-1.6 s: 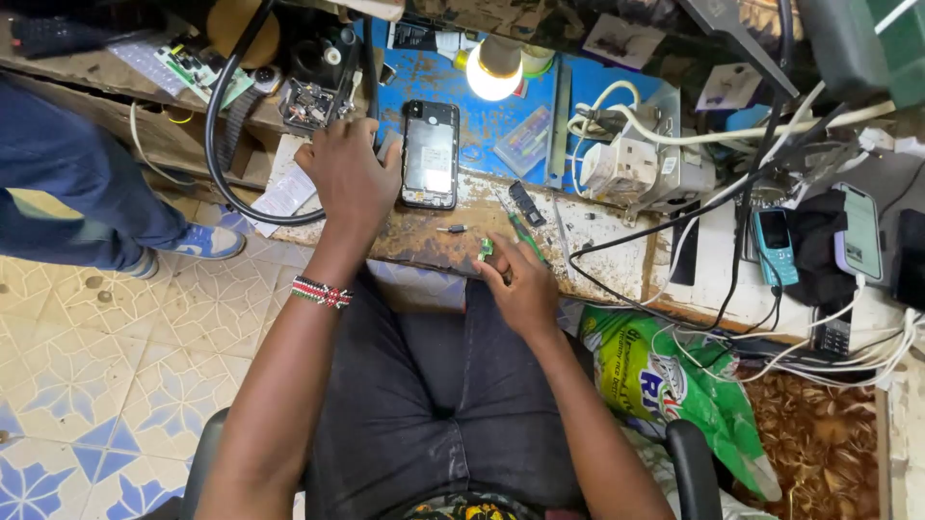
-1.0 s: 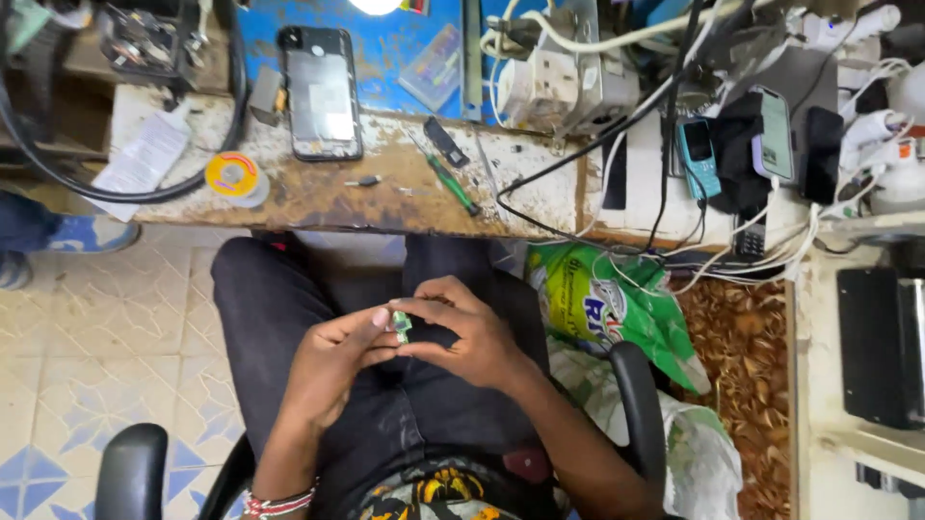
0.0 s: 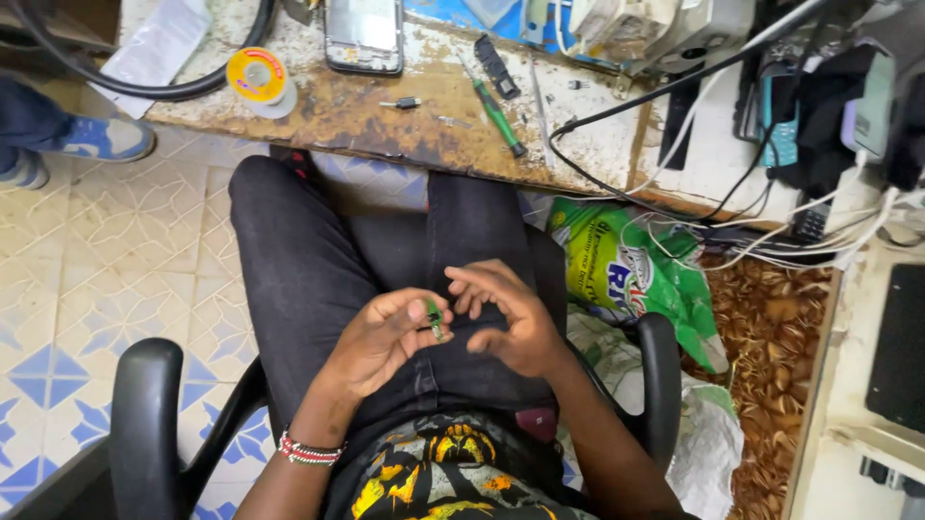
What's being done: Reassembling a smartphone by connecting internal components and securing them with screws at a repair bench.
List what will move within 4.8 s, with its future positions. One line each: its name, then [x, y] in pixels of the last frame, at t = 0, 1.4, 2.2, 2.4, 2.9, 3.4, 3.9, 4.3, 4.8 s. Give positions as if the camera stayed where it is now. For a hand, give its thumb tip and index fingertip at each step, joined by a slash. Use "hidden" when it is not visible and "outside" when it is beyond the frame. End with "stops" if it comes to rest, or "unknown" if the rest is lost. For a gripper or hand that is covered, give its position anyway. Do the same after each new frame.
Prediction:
small green circuit board: [434, 318] [418, 324] [405, 376] [410, 381] [415, 386] [413, 390] [414, 394] [413, 403] [422, 373]
white charging cable: [685, 123] [640, 213] [580, 223] [578, 217] [584, 218] [582, 216] [580, 214] [576, 216] [580, 209]
left hand: [422, 302]/[445, 301] [397, 352]/[400, 307] [392, 414]/[376, 388] [398, 417]/[380, 394] [404, 422]/[387, 403] [403, 425]/[388, 407] [410, 426]/[393, 410] [410, 444]/[396, 416] [413, 433]/[389, 376]
right hand: [466, 351]/[453, 271] [507, 350]/[516, 323] [450, 394]/[432, 384] [456, 390]/[431, 389] [459, 389]/[435, 397] [456, 386]/[434, 398] [458, 386]/[438, 395] [458, 390]/[439, 403] [444, 394]/[451, 363]

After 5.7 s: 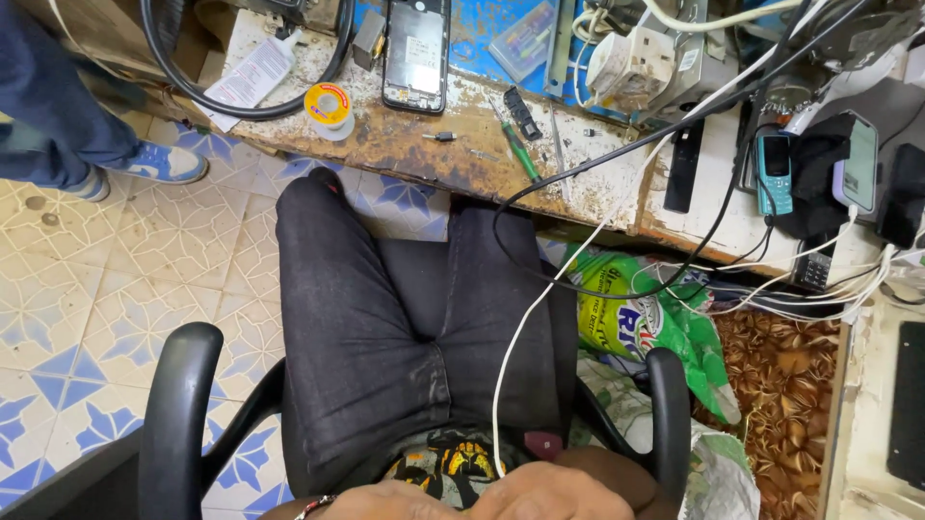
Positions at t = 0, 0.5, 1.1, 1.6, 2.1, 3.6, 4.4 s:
small green circuit board: hidden hidden [525, 385] [500, 296] [496, 302] [516, 300] [490, 328]
white charging cable: hidden hidden [607, 208] [648, 182] [651, 182] [624, 206] [602, 216]
black smartphone with exposed back: [416, 52] [416, 52] [416, 52] [417, 41] [425, 43] [378, 220] [346, 263]

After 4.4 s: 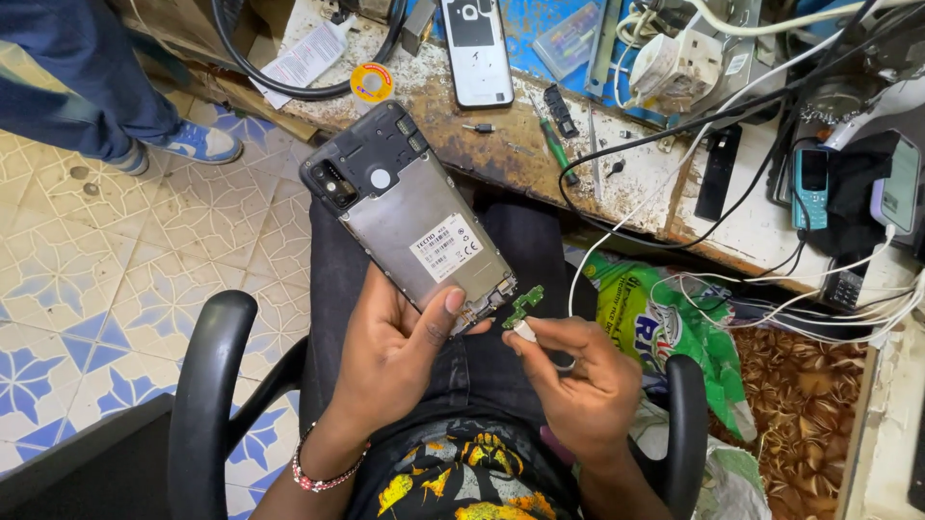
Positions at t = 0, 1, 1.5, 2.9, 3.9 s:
small green circuit board: [523, 305] [513, 303] [518, 303] [522, 319] [516, 325]
black smartphone with exposed back: [409, 217] [429, 230] [430, 227] [440, 243] [438, 241]
left hand: [454, 298]/[441, 252] [495, 328]/[462, 275] [497, 323]/[462, 268] [508, 334]/[473, 289] [503, 335]/[466, 283]
right hand: [511, 344]/[534, 323] [505, 340]/[519, 324] [511, 340]/[525, 326] [538, 315]/[536, 305] [536, 319]/[537, 311]

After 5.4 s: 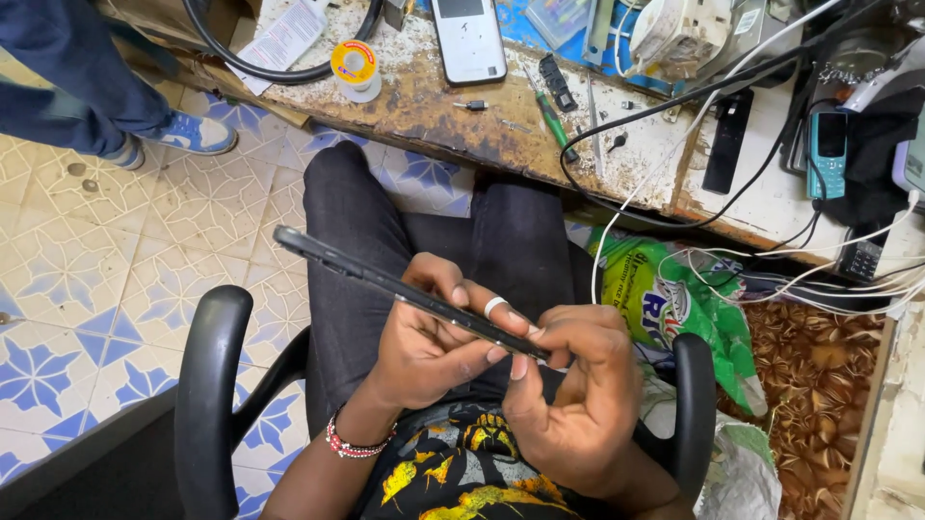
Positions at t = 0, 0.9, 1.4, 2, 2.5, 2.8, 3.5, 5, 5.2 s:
white charging cable: [658, 166] [650, 170] [647, 169] [643, 171] [646, 170] [644, 170] [642, 171] [635, 184] [635, 184]
black smartphone with exposed back: [412, 296] [380, 324] [376, 321] [367, 325] [373, 319] [370, 323] [378, 355] [418, 224] [417, 232]
left hand: [497, 349]/[457, 303] [477, 361]/[436, 319] [480, 355]/[435, 317] [484, 341]/[427, 312] [486, 336]/[429, 308] [487, 339]/[430, 312] [499, 352]/[472, 330] [486, 322]/[457, 278] [488, 323]/[468, 308]
right hand: [524, 353]/[540, 341] [520, 372]/[534, 352] [527, 364]/[532, 342] [521, 355]/[547, 326] [512, 343]/[538, 312] [516, 341]/[538, 318] [526, 355]/[538, 334] [509, 307]/[533, 270] [514, 308]/[536, 272]

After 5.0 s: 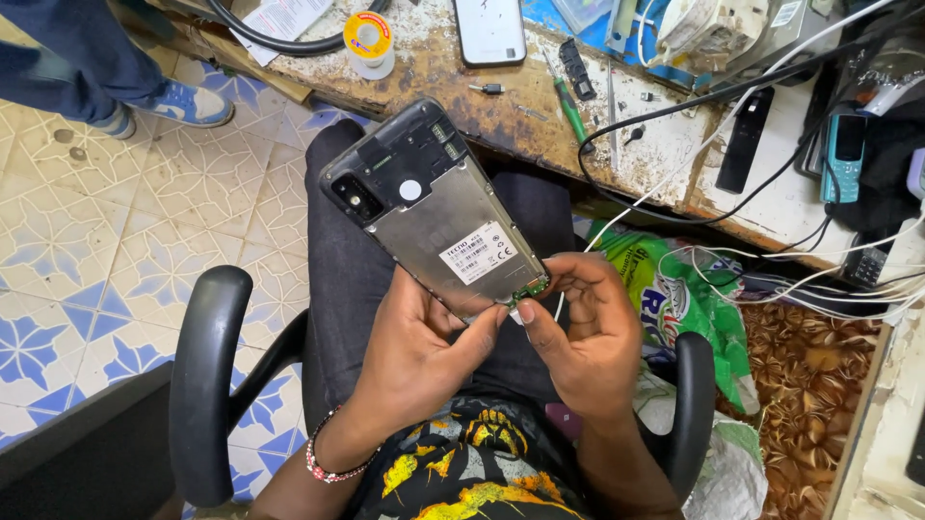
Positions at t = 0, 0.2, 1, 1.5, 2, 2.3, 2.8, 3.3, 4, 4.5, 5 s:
black smartphone with exposed back: [434, 212] [433, 221] [431, 224] [427, 220] [407, 226] [420, 229] [424, 236] [423, 242] [423, 284] [420, 347] [416, 358]
left hand: [500, 317]/[472, 270] [503, 318]/[483, 302] [508, 328]/[480, 288] [509, 325]/[466, 280] [505, 316]/[459, 272] [511, 324]/[485, 293] [512, 324]/[501, 319] [514, 329]/[514, 331] [515, 338]/[518, 326] [525, 351]/[515, 318] [526, 354]/[510, 325]
right hand: [525, 302]/[551, 265] [530, 304]/[554, 268] [533, 311]/[563, 277] [535, 312]/[563, 281] [542, 322]/[558, 317] [540, 310]/[558, 301] [534, 306]/[556, 298] [535, 314]/[560, 306] [544, 331]/[575, 322] [559, 343]/[610, 317] [557, 342]/[587, 311]

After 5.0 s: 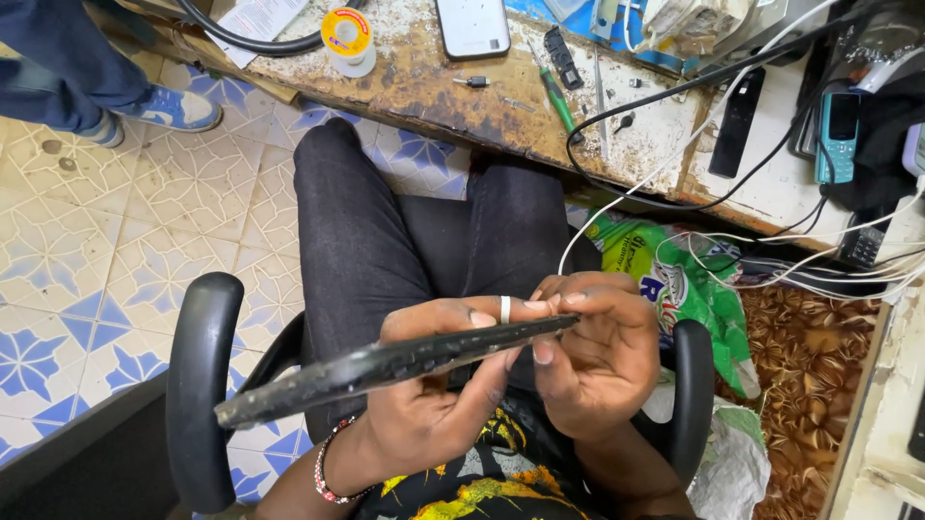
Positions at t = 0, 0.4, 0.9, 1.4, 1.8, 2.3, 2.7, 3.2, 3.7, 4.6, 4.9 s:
black smartphone with exposed back: [400, 363] [395, 295] [398, 295] [396, 300] [396, 311] [393, 324] [391, 343] [393, 366] [404, 398] [393, 352] [391, 341]
left hand: [512, 354]/[494, 326] [507, 348]/[508, 340] [509, 350]/[504, 340] [509, 351]/[507, 334] [505, 354]/[507, 335] [510, 360]/[509, 336] [508, 353]/[520, 329] [507, 360]/[472, 329] [505, 365]/[479, 336] [505, 350]/[471, 319] [504, 355]/[461, 322]
right hand: [544, 340]/[573, 307] [538, 339]/[570, 300] [542, 341]/[577, 301] [539, 342]/[573, 300] [543, 344]/[577, 303] [544, 345]/[577, 305] [544, 344]/[575, 305] [541, 343]/[570, 311] [535, 339]/[562, 308] [529, 329]/[555, 306] [534, 336]/[560, 316]

